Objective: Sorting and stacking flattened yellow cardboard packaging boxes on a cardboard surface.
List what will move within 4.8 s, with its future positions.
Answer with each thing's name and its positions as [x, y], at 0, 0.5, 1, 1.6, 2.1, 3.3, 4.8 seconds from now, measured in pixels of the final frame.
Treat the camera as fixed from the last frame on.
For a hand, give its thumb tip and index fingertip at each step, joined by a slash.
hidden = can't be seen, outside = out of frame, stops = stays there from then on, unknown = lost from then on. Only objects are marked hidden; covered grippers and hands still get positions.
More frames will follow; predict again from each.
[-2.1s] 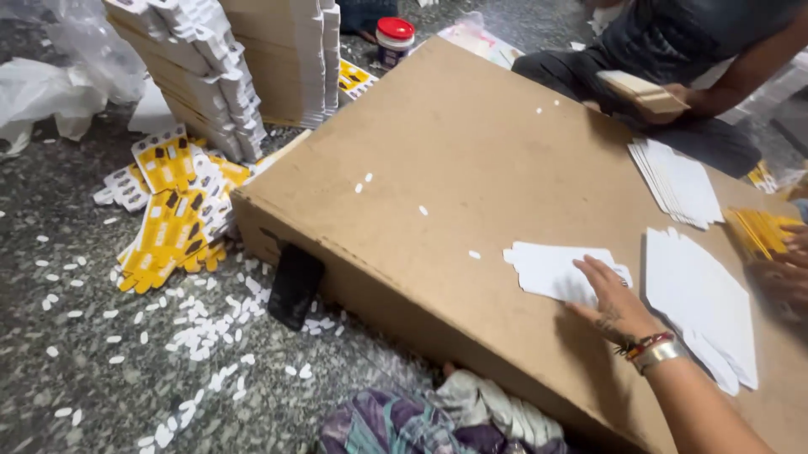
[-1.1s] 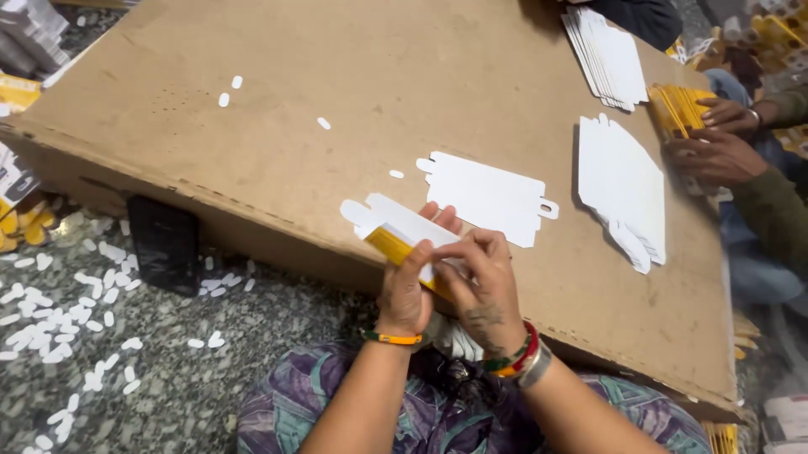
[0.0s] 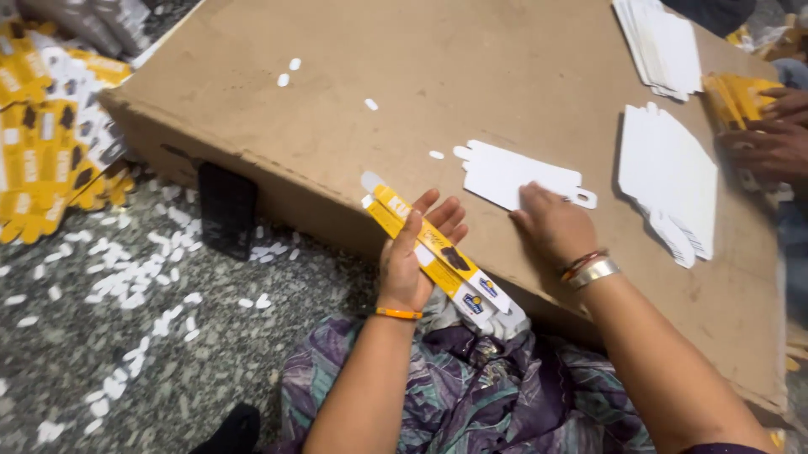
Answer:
bundle of folded yellow cartons: [432, 250] [460, 248] [495, 261] [520, 252] [604, 197] [559, 256] [503, 318]
stack of flat white carton blanks: [669, 179] [669, 179] [669, 179] [669, 179] [659, 175] [582, 186] [679, 227]
flat white and yellow carton: [520, 179] [486, 212] [531, 249] hidden hidden hidden hidden
left hand: [411, 211]/[435, 192] [461, 210]/[472, 192] [510, 237]/[522, 209] [545, 215]/[541, 227] [638, 212]/[662, 188] [595, 266]/[605, 229] [497, 271]/[523, 278]
right hand: [515, 214]/[522, 192] [522, 246]/[517, 226] [547, 279]/[576, 243] [552, 288]/[542, 277] [699, 220]/[702, 232] [576, 173]/[557, 134] [520, 362]/[504, 365]

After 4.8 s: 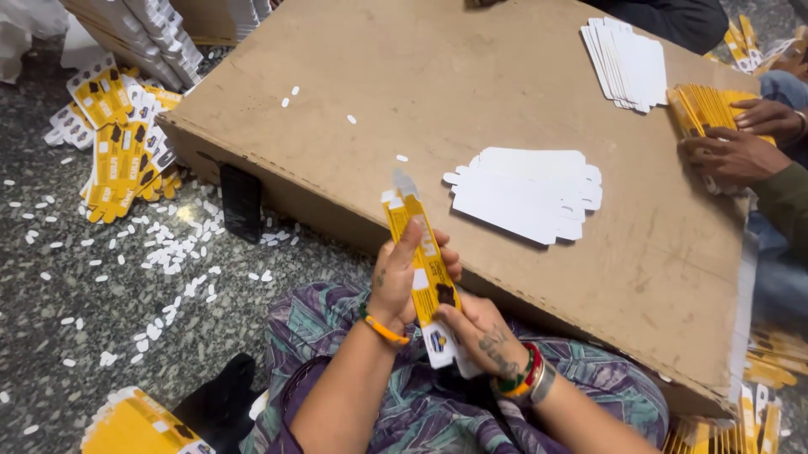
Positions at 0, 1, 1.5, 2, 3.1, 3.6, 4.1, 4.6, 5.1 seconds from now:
bundle of folded yellow cartons: [425, 271] [409, 258] [410, 251] [414, 247] [370, 292] [302, 314] [407, 270] [388, 294] [403, 269]
flat white and yellow carton: [511, 208] [511, 200] [490, 180] [420, 227] hidden hidden hidden hidden hidden
left hand: [410, 225]/[441, 238] [395, 222]/[410, 218] [409, 213]/[415, 206] [429, 228]/[431, 205] [336, 238]/[357, 243] [285, 285]/[299, 280] [397, 235]/[422, 237] [372, 251]/[382, 261] [391, 231]/[397, 234]
right hand: [442, 311]/[435, 318] [513, 236]/[508, 210] [521, 205]/[510, 187] [452, 260]/[440, 234] [396, 271]/[392, 269] [551, 41]/[551, 3] [432, 311]/[426, 316] [511, 229]/[520, 190] [552, 197]/[545, 182]

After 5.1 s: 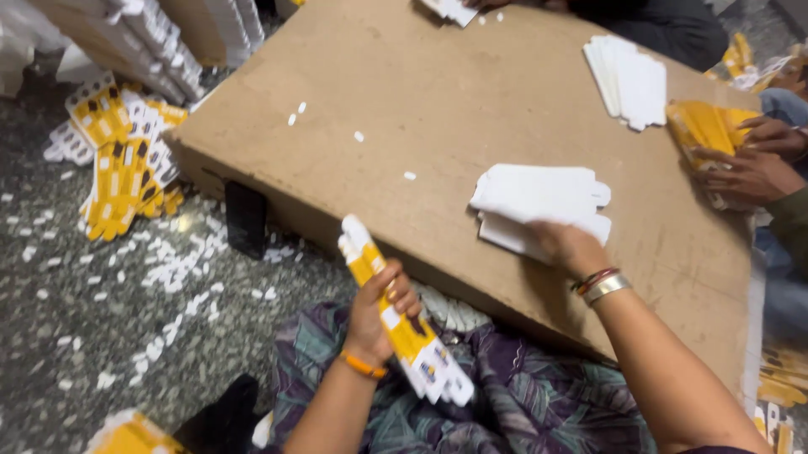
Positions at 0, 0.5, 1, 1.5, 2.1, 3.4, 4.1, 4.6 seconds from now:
bundle of folded yellow cartons: [400, 313] [404, 278] [390, 284] [394, 275] [379, 285] [398, 331] [405, 331] [398, 339]
flat white and yellow carton: [530, 224] [412, 268] [415, 251] [420, 277] [404, 276] hidden hidden hidden
left hand: [389, 274]/[394, 276] [430, 274]/[418, 247] [417, 277]/[404, 248] [421, 274]/[403, 240] [387, 271]/[398, 254] [379, 292]/[405, 297] [389, 281]/[414, 311] [394, 297]/[408, 297]
right hand: [547, 236]/[540, 220] [444, 288]/[439, 269] [451, 291]/[443, 280] [433, 303]/[432, 286] [420, 301]/[436, 269] [438, 353]/[436, 356] [437, 362]/[428, 355] [539, 271]/[539, 244]

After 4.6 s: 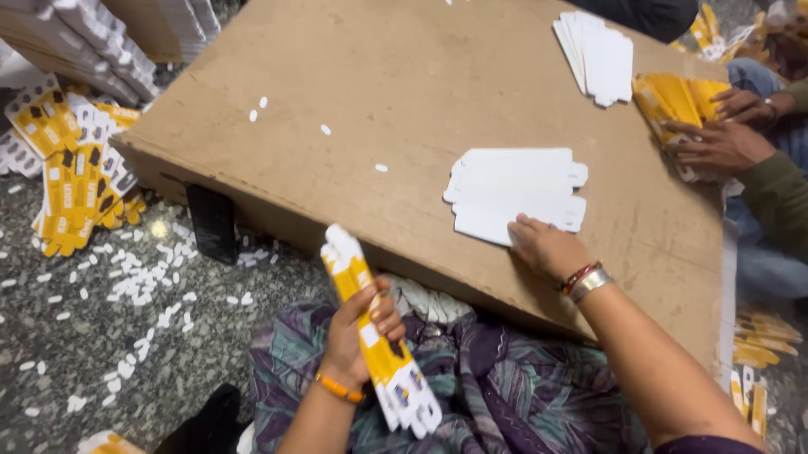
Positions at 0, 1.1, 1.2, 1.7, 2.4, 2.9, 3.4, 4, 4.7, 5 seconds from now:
bundle of folded yellow cartons: [376, 330] [391, 270] [396, 268] [381, 275] [393, 282] [408, 363] [422, 279] [428, 263] [402, 262] [406, 275]
flat white and yellow carton: [511, 214] [425, 259] [420, 278] [407, 267] hidden hidden hidden hidden hidden hidden
flat white and yellow carton: hidden hidden hidden hidden hidden [507, 208] [514, 174] [449, 247] hidden hidden
left hand: [370, 288]/[384, 287] [435, 274]/[414, 235] [438, 279]/[417, 237] [386, 257]/[410, 237] [384, 255]/[407, 254] [423, 341]/[421, 336] [432, 257]/[433, 257] [457, 257]/[449, 234] [407, 252]/[410, 238] [411, 262]/[418, 245]
right hand: [517, 250]/[515, 223] [451, 290]/[437, 277] [447, 299]/[432, 278] [416, 292]/[445, 244] [431, 305]/[424, 299] [505, 243]/[508, 197] [554, 215]/[540, 198] [467, 290]/[462, 266] [439, 316]/[436, 286] [437, 319]/[432, 293]

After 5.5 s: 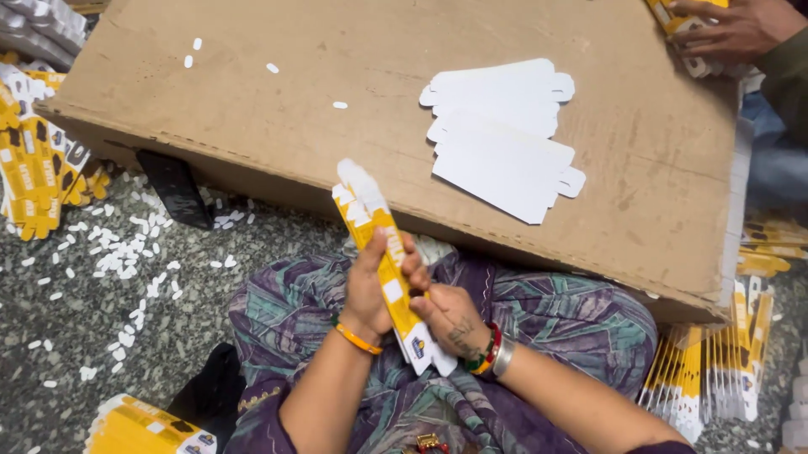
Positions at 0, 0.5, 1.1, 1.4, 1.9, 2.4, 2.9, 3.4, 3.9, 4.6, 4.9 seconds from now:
bundle of folded yellow cartons: [391, 271] [393, 289] [407, 225] [398, 223] [388, 253] [393, 275] [425, 240] [382, 221] [410, 264] [403, 320] [406, 327]
flat white and yellow carton: [502, 169] [498, 167] [443, 225] [433, 222] hidden hidden hidden hidden hidden hidden hidden
flat white and yellow carton: hidden hidden [508, 176] [508, 176] [508, 176] [508, 157] [435, 208] [399, 228] hidden hidden hidden
left hand: [376, 233]/[408, 249] [399, 261]/[398, 266] [438, 219]/[432, 190] [420, 210]/[417, 184] [384, 222]/[382, 220] [388, 235]/[390, 240] [447, 219]/[434, 186] [393, 219]/[403, 204] [414, 241]/[413, 220] [396, 286]/[399, 289] [415, 307]/[410, 293]
right hand: [415, 307]/[425, 315] [491, 205]/[502, 167] [472, 241]/[463, 220] [441, 245]/[464, 200] [466, 249]/[457, 224] [534, 180]/[523, 164] [460, 246]/[453, 225] [430, 276]/[434, 253] [434, 297]/[440, 294] [469, 245]/[472, 221] [507, 216]/[511, 176]

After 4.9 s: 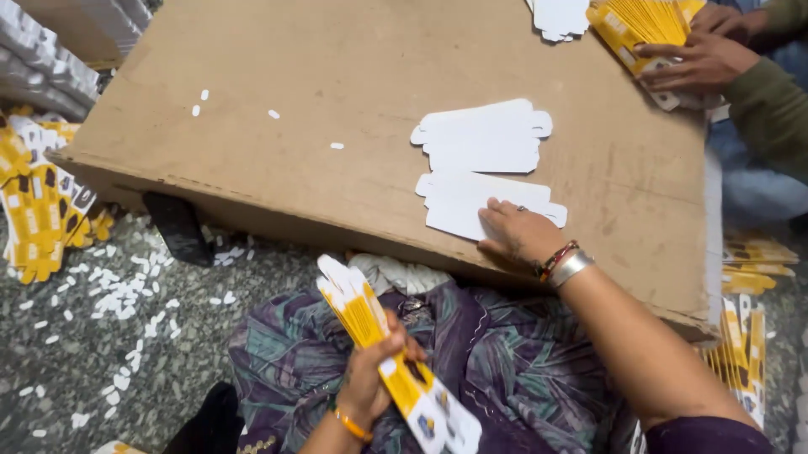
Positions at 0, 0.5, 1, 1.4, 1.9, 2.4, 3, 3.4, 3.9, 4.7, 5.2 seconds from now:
bundle of folded yellow cartons: [394, 359] [385, 258] [365, 276] [374, 297] [383, 307] [376, 314] [383, 272] [353, 273] [379, 309] [380, 326] [390, 285]
flat white and yellow carton: [486, 208] [424, 258] [390, 275] hidden hidden hidden hidden hidden hidden hidden hidden
flat white and yellow carton: hidden [478, 229] [478, 229] [478, 229] [478, 229] [483, 206] [393, 265] [360, 282] hidden hidden hidden
flat white and yellow carton: hidden hidden hidden hidden hidden hidden [487, 222] [487, 222] [487, 222] [486, 213] [411, 260]
left hand: [401, 339]/[396, 325] [414, 249]/[409, 229] [382, 256]/[388, 227] [373, 283]/[381, 265] [379, 282]/[396, 274] [367, 279]/[372, 279] [418, 273]/[404, 244] [374, 264]/[377, 244] [367, 284]/[374, 265] [361, 281]/[374, 282] [406, 269]/[403, 251]
right hand: [485, 246]/[485, 208] [467, 267]/[457, 246] [418, 293]/[435, 260] [419, 311]/[414, 301] [416, 328]/[415, 329] [491, 245]/[490, 216] [434, 298]/[428, 274] [420, 313]/[416, 280] [414, 343]/[413, 340] [493, 245]/[497, 216] [468, 270]/[457, 245]

